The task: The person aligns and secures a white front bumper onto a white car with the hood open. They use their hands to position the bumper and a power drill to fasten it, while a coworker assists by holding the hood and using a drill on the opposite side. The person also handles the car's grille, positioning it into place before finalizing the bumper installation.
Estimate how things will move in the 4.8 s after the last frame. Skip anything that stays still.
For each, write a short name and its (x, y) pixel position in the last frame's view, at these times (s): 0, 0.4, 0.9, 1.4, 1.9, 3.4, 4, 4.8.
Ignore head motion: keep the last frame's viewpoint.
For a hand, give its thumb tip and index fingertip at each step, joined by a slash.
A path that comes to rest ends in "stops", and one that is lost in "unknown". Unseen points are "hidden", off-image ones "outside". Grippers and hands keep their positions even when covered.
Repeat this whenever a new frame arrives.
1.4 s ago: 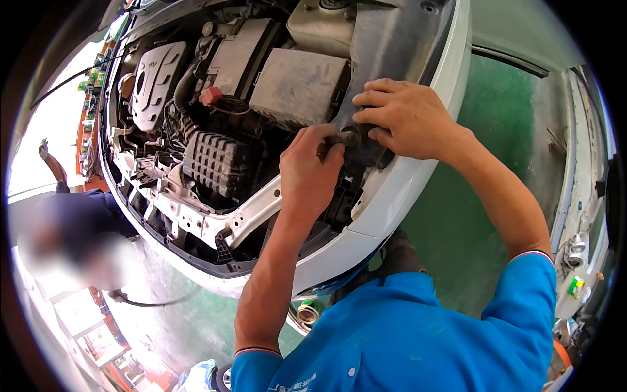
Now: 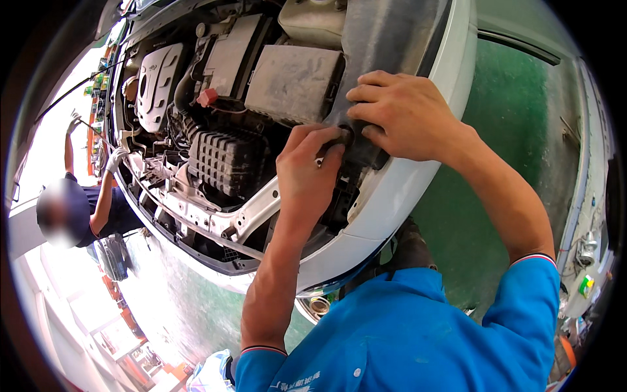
small dark socket bit: (331, 146) (333, 142) (331, 140) (330, 142) (336, 142) (342, 140) stops
left hand: (336, 150)/(336, 131) (327, 156)/(318, 138) (329, 152)/(327, 133) (333, 151)/(330, 129) (343, 147)/(331, 130) (347, 148)/(337, 132) (347, 148)/(340, 130) (345, 150)/(342, 129)

